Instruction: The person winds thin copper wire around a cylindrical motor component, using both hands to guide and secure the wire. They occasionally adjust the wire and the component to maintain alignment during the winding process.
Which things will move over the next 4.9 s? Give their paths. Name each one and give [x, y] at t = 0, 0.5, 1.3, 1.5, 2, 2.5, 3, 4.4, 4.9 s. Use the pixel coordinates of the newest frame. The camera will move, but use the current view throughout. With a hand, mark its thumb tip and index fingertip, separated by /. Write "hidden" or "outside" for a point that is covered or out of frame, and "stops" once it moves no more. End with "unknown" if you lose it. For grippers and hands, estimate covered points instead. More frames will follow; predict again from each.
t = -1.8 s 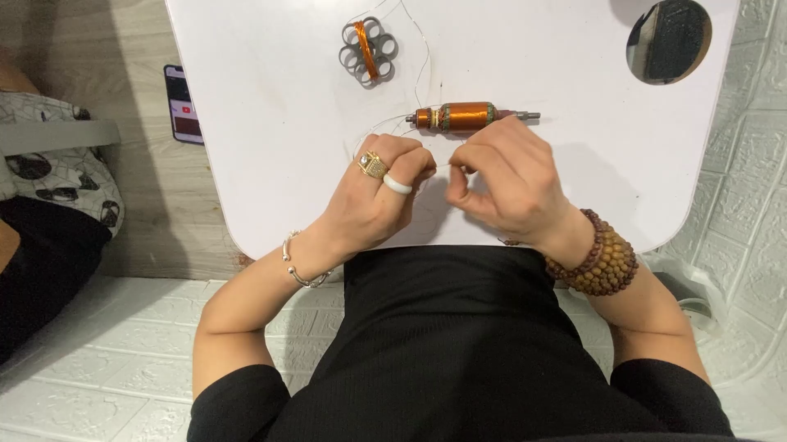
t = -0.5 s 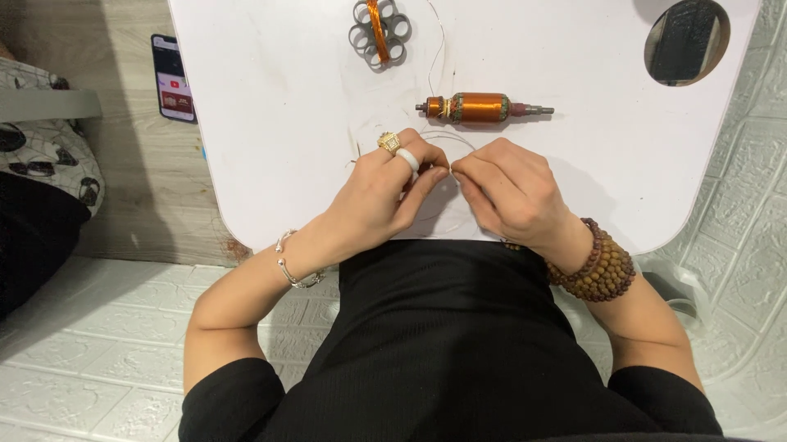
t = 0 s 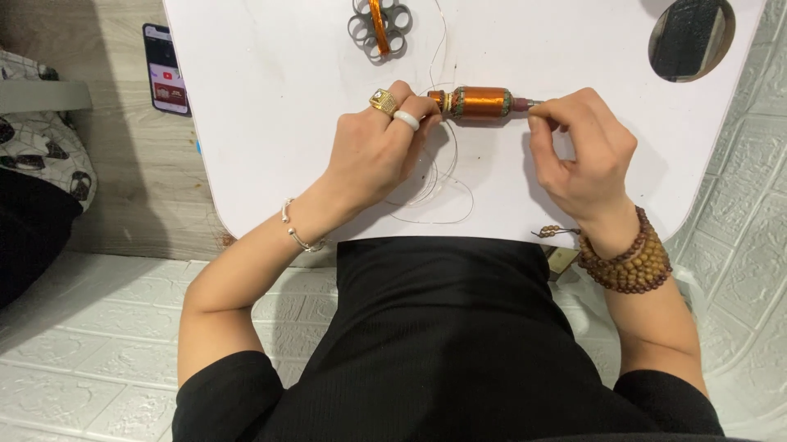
thin copper wire strand: [443, 166] [441, 168] [442, 168] [443, 167] [449, 169] [453, 169] [460, 171] stops
left hand: [435, 114]/[432, 109] [426, 104]/[426, 100] [425, 100]/[429, 99] [429, 101]/[431, 101] [449, 109]/[448, 102] [430, 109]/[441, 97] [447, 103]/[449, 101] [430, 96]/[438, 97] [443, 111]/[440, 103]
right hand: [538, 110]/[533, 113] [517, 111]/[524, 93] [519, 107]/[519, 99] [518, 107]/[517, 99] [512, 112]/[511, 99] [513, 109]/[512, 98] [514, 109]/[510, 98] [508, 110]/[513, 97] [502, 112]/[513, 97]

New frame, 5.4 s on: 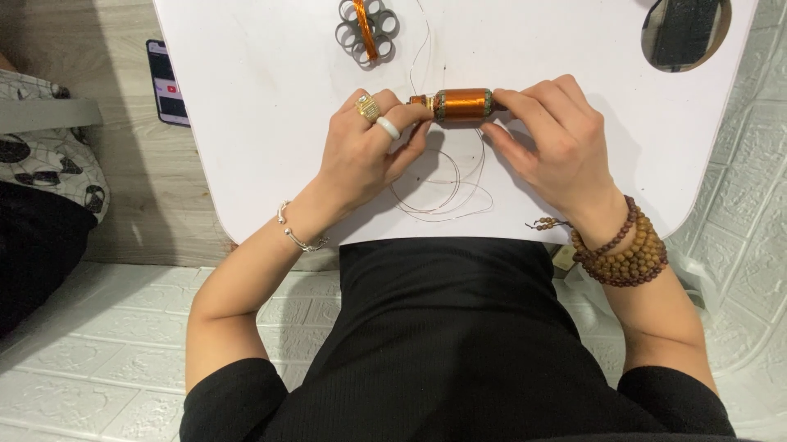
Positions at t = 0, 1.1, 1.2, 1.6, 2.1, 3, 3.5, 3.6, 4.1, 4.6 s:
thin copper wire strand: [448, 176] [417, 159] [420, 157] stops
left hand: [426, 119]/[426, 112] [407, 139]/[414, 137] [407, 137]/[416, 134] [412, 140]/[420, 133] [407, 122]/[397, 117] [402, 137]/[406, 133] [401, 124]/[389, 127] [402, 123]/[388, 130] [409, 121]/[397, 126] [414, 118]/[408, 116]
right hand: [484, 118]/[499, 94] [423, 141]/[423, 140] [426, 135]/[424, 137] [458, 133]/[456, 136] [533, 108]/[528, 112] [487, 131]/[482, 130] [475, 118]/[480, 112] [477, 116]/[485, 107] [479, 111]/[486, 97] [480, 112]/[486, 95]

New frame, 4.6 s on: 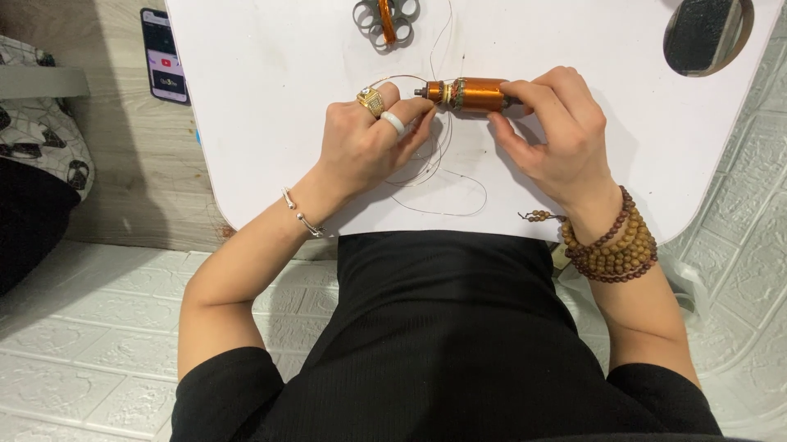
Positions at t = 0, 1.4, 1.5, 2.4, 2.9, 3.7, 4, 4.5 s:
right hand: [498, 105]/[507, 87] [487, 108]/[496, 78] stops

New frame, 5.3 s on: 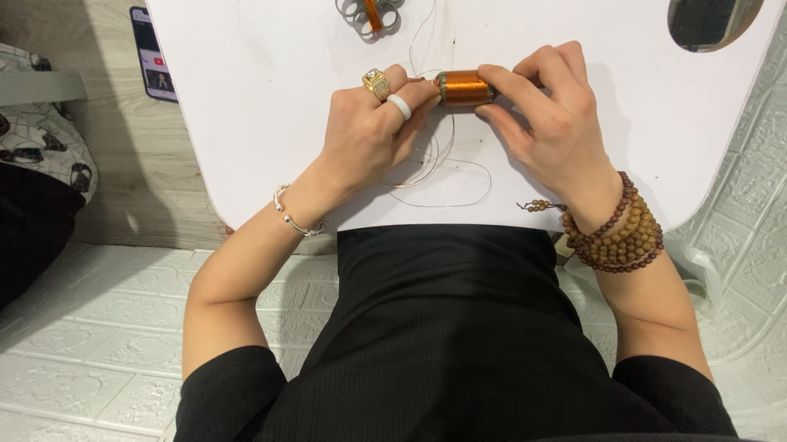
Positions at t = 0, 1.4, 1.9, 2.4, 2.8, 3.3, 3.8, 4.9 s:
thin copper wire strand: [437, 150] [437, 151] [439, 151] [441, 150] [439, 151] [420, 143] [423, 135] [412, 142]
left hand: [426, 97]/[432, 89] [423, 99]/[424, 87] [429, 98]/[431, 89] [432, 98]/[433, 86] [428, 97]/[430, 87] [401, 95]/[398, 88] [415, 128]/[417, 115] [398, 134]/[394, 124]
right hand: [478, 97]/[486, 69] [479, 99]/[485, 69] [476, 99]/[483, 69] [477, 100]/[485, 69] [476, 100]/[483, 72] [467, 113]/[490, 67] [429, 122]/[432, 119] [462, 128]/[457, 127]

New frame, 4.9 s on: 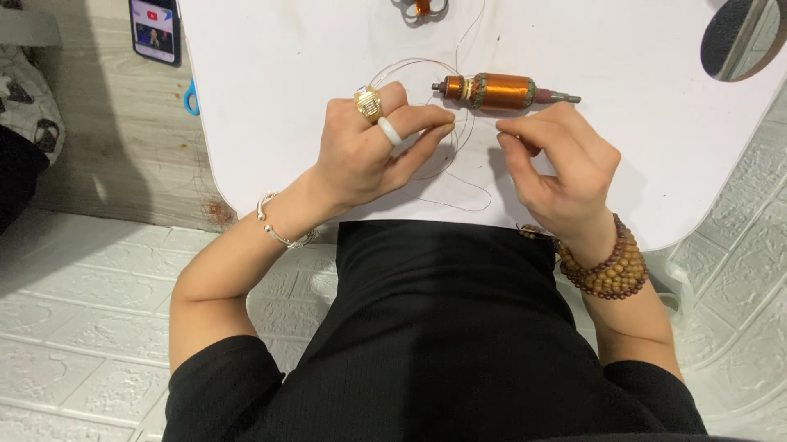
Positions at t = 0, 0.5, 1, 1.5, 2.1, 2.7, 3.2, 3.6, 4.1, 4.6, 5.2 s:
thin copper wire strand: [457, 135] [486, 146] [463, 151] [458, 158] [463, 159] [464, 160] [461, 162] [462, 161] [467, 161] stops
left hand: [446, 125]/[445, 114] [452, 150]/[473, 149] [464, 119]/[454, 110] [466, 98]/[453, 98] [455, 89]/[462, 92] [474, 102]/[473, 92] [468, 94]/[470, 81] [468, 93]/[466, 81] [460, 96]/[471, 75] [445, 82]/[456, 80] [470, 86]/[466, 83]
right hand: [509, 126]/[505, 124] [502, 148]/[498, 154] [533, 122]/[534, 118] [521, 108]/[544, 72] [529, 103]/[537, 81] [524, 103]/[535, 79] [523, 101]/[529, 83] stops

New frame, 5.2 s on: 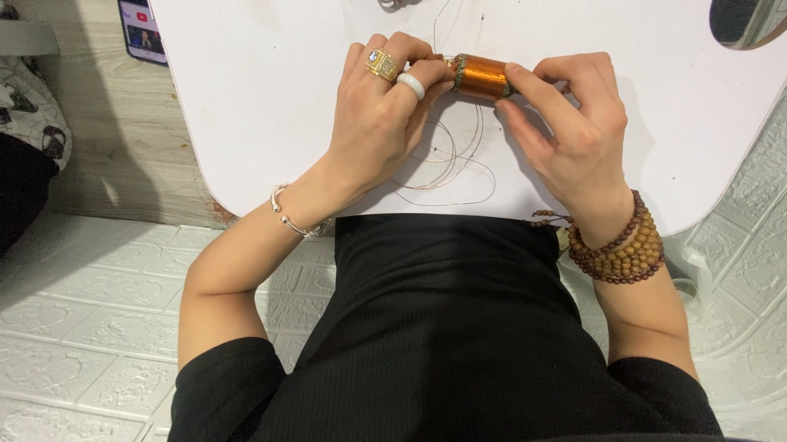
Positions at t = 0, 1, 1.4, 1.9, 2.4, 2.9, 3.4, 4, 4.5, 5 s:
left hand: [447, 72]/[442, 69] [434, 65]/[444, 56] [443, 66]/[451, 63] [457, 70]/[456, 58] [445, 69]/[453, 59] [447, 71]/[449, 67] [453, 66]/[454, 61] [433, 66]/[452, 59] [433, 63]/[439, 66] [444, 65]/[434, 66]

